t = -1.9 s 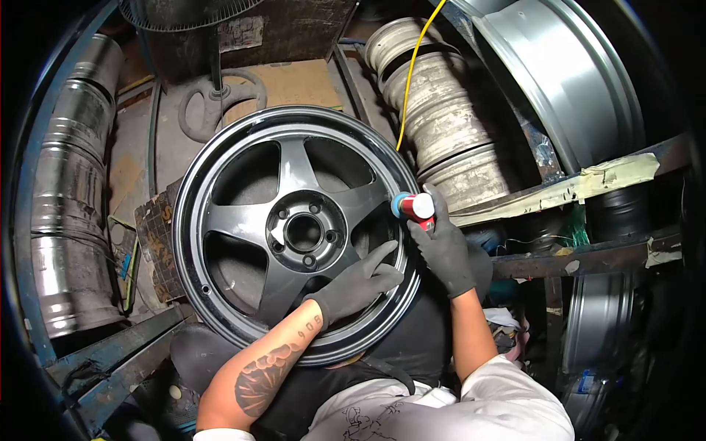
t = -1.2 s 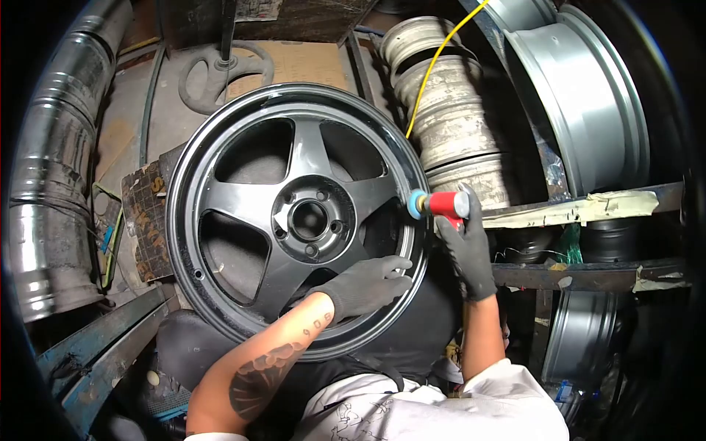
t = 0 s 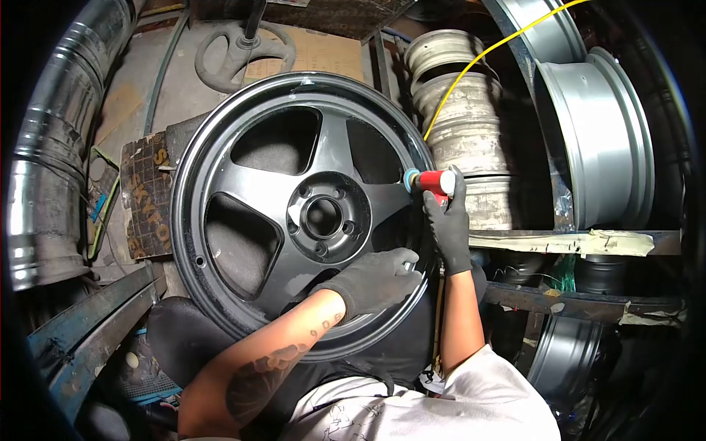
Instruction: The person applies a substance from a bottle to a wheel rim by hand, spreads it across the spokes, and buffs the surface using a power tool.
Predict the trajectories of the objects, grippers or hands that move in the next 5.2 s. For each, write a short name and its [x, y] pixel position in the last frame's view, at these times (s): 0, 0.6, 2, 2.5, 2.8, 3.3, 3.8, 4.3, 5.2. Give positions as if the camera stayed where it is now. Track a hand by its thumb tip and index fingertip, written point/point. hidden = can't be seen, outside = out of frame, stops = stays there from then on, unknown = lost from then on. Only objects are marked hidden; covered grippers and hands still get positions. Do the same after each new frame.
red pneumatic polisher with blue pad: [435, 182] [429, 172] [416, 159] [432, 173] [417, 155] [416, 159] [419, 156] [405, 147] [431, 219]
left hand: [415, 278]/[410, 259] [415, 275]/[408, 254] [446, 189]/[405, 159] [463, 218]/[420, 177] [454, 202]/[411, 162] [461, 210]/[416, 172] [449, 213]/[413, 165] [452, 203]/[404, 166] [495, 264]/[447, 228]
right hand: [430, 194]/[457, 167] [420, 186]/[453, 154] [412, 179]/[437, 140] [423, 186]/[450, 151] [404, 174]/[430, 138] [415, 176]/[436, 139] [417, 171]/[441, 141] [408, 166]/[425, 128] [437, 230]/[436, 192]

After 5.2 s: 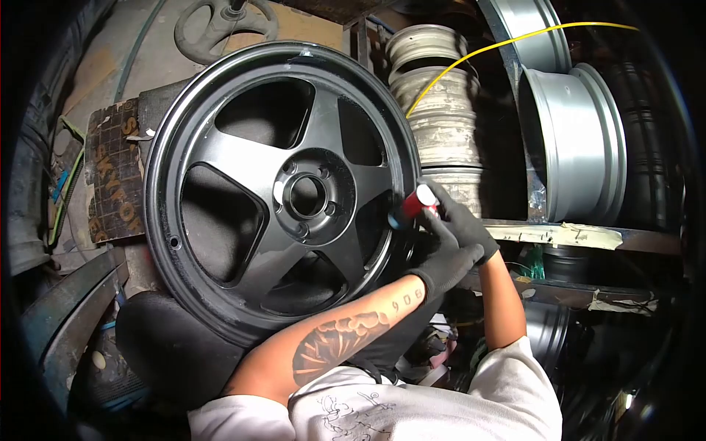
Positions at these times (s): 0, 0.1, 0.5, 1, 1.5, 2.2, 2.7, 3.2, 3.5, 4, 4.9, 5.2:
red pneumatic polisher with blue pad: [417, 203] [417, 208] [427, 188] [421, 169] [418, 152] [318, 73] [331, 59] [317, 70] [369, 69] [365, 52] [351, 74] [299, 76]
left hand: [481, 247]/[430, 212] [482, 252]/[434, 212] [477, 249]/[442, 201] [456, 234]/[431, 184] [445, 223]/[427, 167] [389, 138]/[341, 91] [396, 134]/[353, 85] [383, 130]/[349, 92] [408, 142]/[384, 101] [406, 135]/[376, 81] [400, 140]/[373, 96] [381, 128]/[334, 90]
right hand: [422, 213]/[421, 177] [420, 219]/[420, 181] [423, 205]/[434, 165] [418, 186]/[435, 148] [414, 167]/[435, 132] [330, 99]/[328, 45] [327, 83]/[339, 33] [335, 99]/[325, 41] [361, 94]/[379, 45] [350, 72]/[376, 33] [347, 99]/[355, 46] [324, 97]/[300, 49]

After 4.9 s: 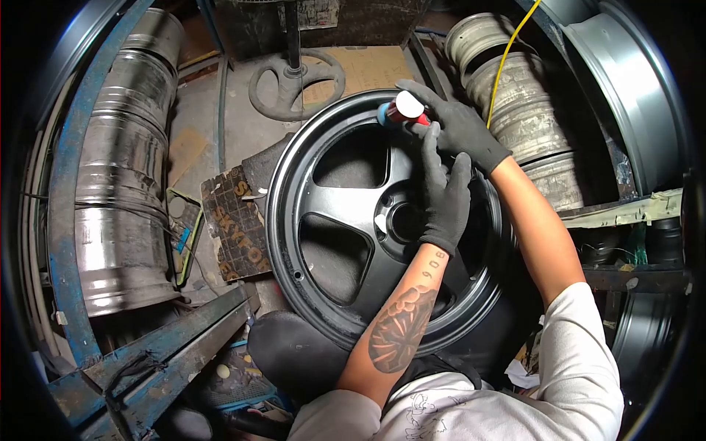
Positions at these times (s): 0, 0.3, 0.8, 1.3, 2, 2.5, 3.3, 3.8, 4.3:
red pneumatic polisher with blue pad: [405, 111] [362, 129] [398, 116] [394, 120] [413, 104] [348, 126] [531, 212] [541, 214] [539, 211]
left hand: [464, 158]/[431, 124] [443, 153]/[395, 131] [466, 154]/[429, 125] [459, 149]/[424, 124] [474, 155]/[430, 120] [453, 158]/[386, 141] [486, 315]/[490, 302] [259, 243]/[292, 206] [399, 361]/[394, 331]
right hand: [412, 132]/[398, 85] [392, 137]/[353, 106] [414, 126]/[385, 92] [419, 130]/[379, 97] [418, 124]/[398, 78] [367, 141]/[334, 102] [541, 221]/[529, 213] [550, 231]/[532, 211] [549, 228]/[533, 199]

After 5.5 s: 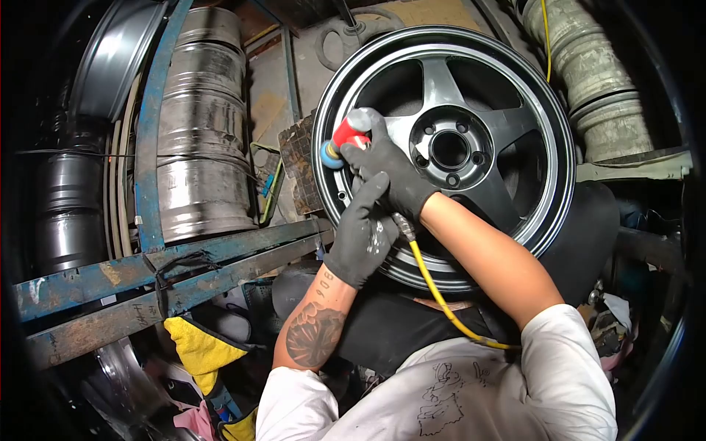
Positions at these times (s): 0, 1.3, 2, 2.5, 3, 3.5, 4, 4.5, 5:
red pneumatic polisher with blue pad: [349, 136] [335, 118] [345, 128] [344, 153] [330, 158] [382, 216] [384, 230] [362, 227] [419, 271]
left hand: [374, 176]/[396, 166] [376, 160]/[394, 142] [410, 182]/[423, 163] [420, 206]/[434, 209] [418, 212]/[428, 229] [477, 304]/[471, 277] [480, 310]/[487, 293] [467, 290]/[471, 290] [485, 349]/[490, 319]
right hand: [342, 150]/[363, 116] [339, 136]/[341, 89] [342, 142]/[350, 100] [348, 167]/[352, 122] [334, 180]/[333, 130] [390, 237]/[380, 191] [396, 249]/[379, 205] [381, 242]/[356, 204] [437, 280]/[407, 251]

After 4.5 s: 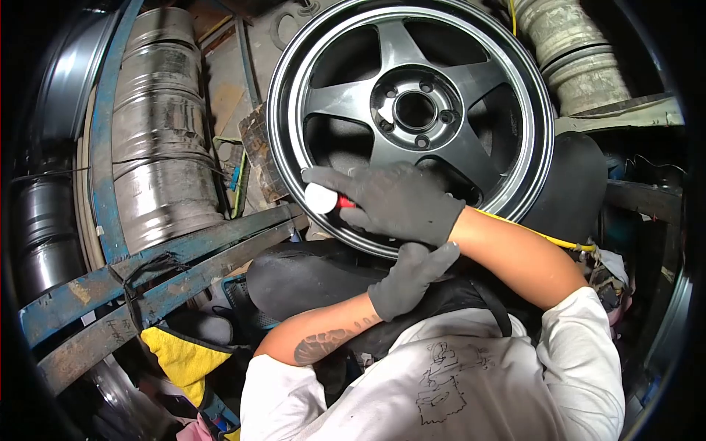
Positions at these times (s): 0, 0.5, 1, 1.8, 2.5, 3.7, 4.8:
red pneumatic polisher with blue pad: [327, 200] [396, 240] [389, 194] [399, 255] [495, 237] [484, 216] [390, 239]
left hand: [453, 256]/[457, 255] [482, 318]/[482, 285] [488, 316]/[488, 270] [467, 342]/[491, 299] [466, 326]/[469, 285] [457, 296]/[465, 266] [463, 296]/[476, 277]
right hand: [350, 214]/[317, 176] [417, 248]/[379, 220] [393, 219]/[382, 165] [415, 274]/[390, 230] [500, 265]/[491, 214] [488, 238]/[480, 186] [412, 259]/[391, 223]

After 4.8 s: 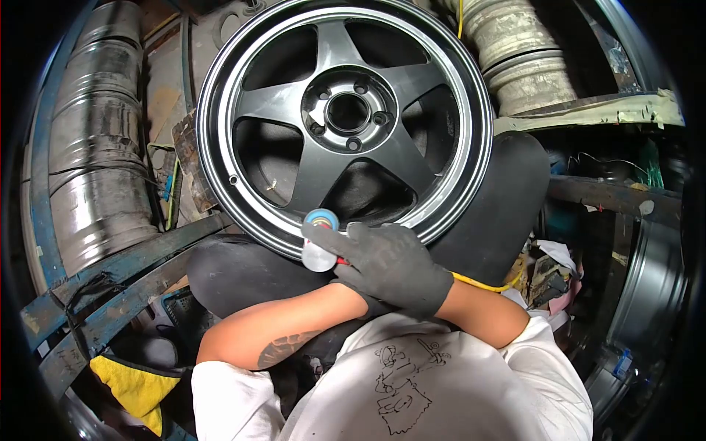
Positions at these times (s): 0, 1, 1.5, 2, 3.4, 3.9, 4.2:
red pneumatic polisher with blue pad: [322, 246] [392, 210] [371, 219] [356, 200] [357, 201] [390, 216] [386, 216]
right hand: [346, 265]/[323, 229] [396, 234]/[389, 182] [384, 242]/[371, 195] [379, 226]/[351, 181] [371, 231]/[353, 176] [408, 242]/[384, 198] [405, 243]/[383, 204]

